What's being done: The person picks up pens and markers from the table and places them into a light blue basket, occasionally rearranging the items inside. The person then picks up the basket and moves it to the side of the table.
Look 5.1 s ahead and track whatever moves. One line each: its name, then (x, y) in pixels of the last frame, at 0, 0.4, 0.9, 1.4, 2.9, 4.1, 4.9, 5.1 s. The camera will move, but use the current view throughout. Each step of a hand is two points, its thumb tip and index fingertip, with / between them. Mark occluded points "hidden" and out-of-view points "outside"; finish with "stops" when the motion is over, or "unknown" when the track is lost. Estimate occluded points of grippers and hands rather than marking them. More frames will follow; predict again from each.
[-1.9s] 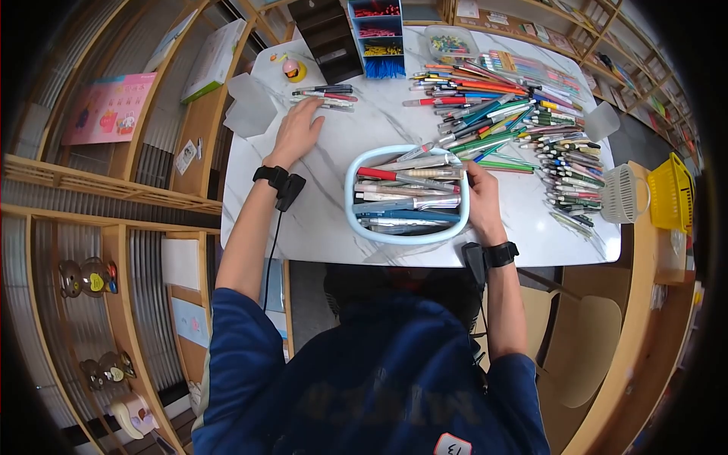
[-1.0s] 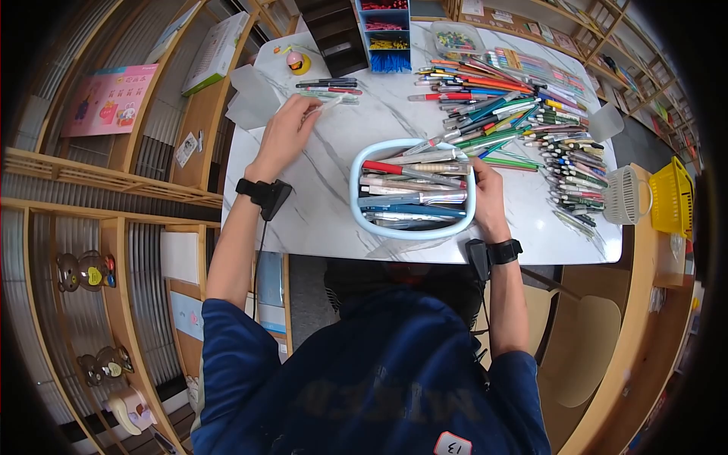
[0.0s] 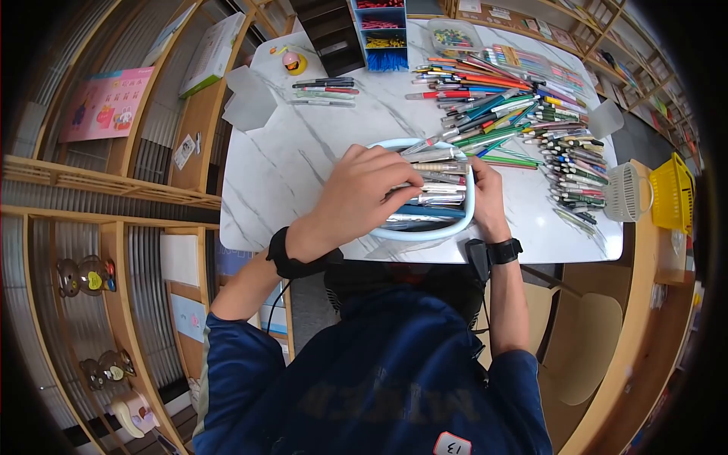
clear pen: (423, 182) (423, 179) (427, 167) (429, 164) (429, 164) hidden hidden hidden
gray pen with white label: (323, 104) (323, 104) (323, 104) (323, 104) (321, 122) (434, 225) (424, 204) (427, 205)
left hand: (414, 193)/(411, 187) (410, 191)/(407, 185) (401, 176)/(402, 167) (411, 167)/(427, 144) (314, 127)/(314, 120) (418, 229)/(424, 210) (401, 218)/(403, 198) (400, 216)/(402, 200)

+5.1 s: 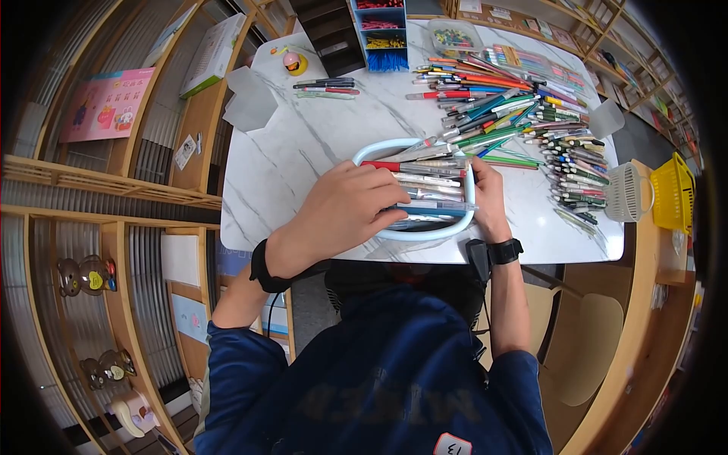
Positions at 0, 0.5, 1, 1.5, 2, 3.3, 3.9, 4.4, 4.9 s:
pale green pen: (324, 96) (324, 96) (324, 96) (331, 96) (332, 112) (432, 222) (429, 222) (413, 220) (413, 220)
left hand: (400, 217)/(402, 200) (329, 106)/(330, 89) (324, 116)/(326, 101) (320, 112)/(323, 96) (318, 121)/(322, 108) (405, 232)/(408, 222) (400, 226)/(399, 222) (363, 117)/(356, 113) (333, 99)/(336, 92)

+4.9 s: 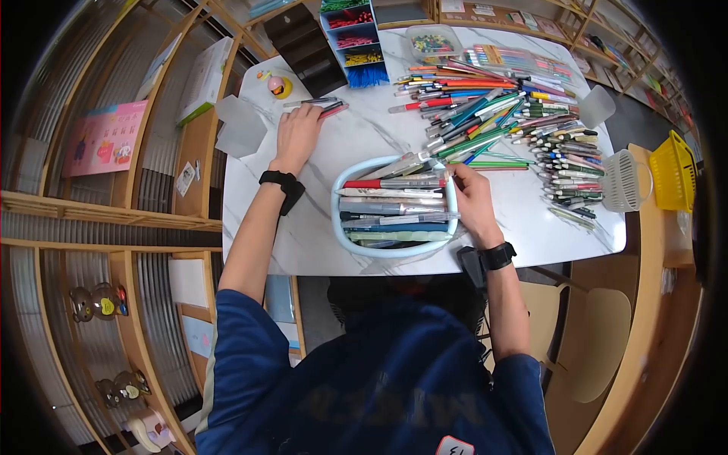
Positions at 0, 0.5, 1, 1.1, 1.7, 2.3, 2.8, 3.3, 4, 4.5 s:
red pen: (326, 114) (328, 105) (406, 200) (406, 201) (394, 202) stops
black pen: (322, 109) (322, 109) (322, 109) (322, 109) (316, 118) (326, 125) (405, 191) (392, 192) stops
clear pen with dark blue cap: (312, 101) (312, 101) (312, 101) (312, 101) (312, 101) (312, 101) (312, 101) (312, 101) (311, 114) (356, 155)
left hand: (318, 120)/(320, 113) (325, 119)/(324, 110) (391, 212)/(393, 202) (391, 212)/(392, 204) (320, 118)/(319, 103) (312, 140)/(314, 128) (377, 201)/(380, 189) (336, 135)/(336, 132) (307, 124)/(305, 115) (346, 163)/(348, 145)

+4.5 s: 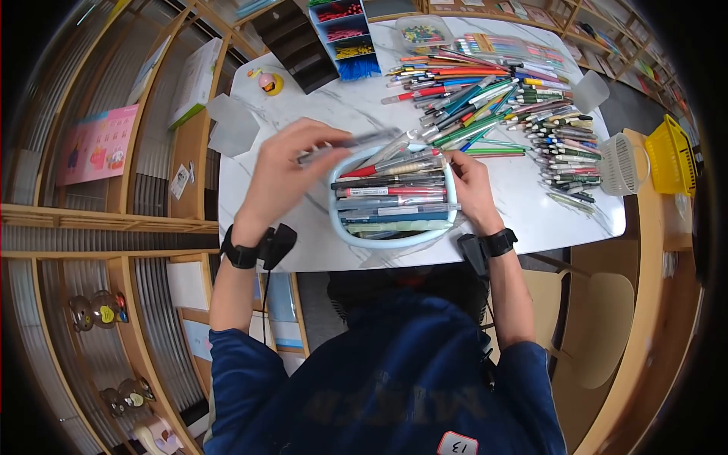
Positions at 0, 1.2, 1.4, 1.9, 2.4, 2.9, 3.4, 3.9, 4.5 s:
light blue basket: (394, 197) (395, 195) (399, 193) (389, 165) (387, 165) (385, 168) (375, 171) stops
clear pen with dark blue cap: (350, 143) (347, 177) stops
left hand: (341, 153)/(342, 135) (377, 252)/(342, 180) (387, 248)/(358, 185) (370, 229)/(339, 161) (369, 225)/(333, 168) (368, 223)/(337, 171) (363, 220)/(343, 186) (360, 221)/(343, 187) (354, 229)/(306, 150)
right hand: (439, 164)/(438, 160) (442, 164)/(437, 164) (446, 165)/(436, 165) (429, 164)/(427, 152) (434, 174)/(432, 159) (437, 173)/(433, 162) (552, 261)/(548, 253) (507, 317)/(527, 312) (514, 318)/(525, 314)

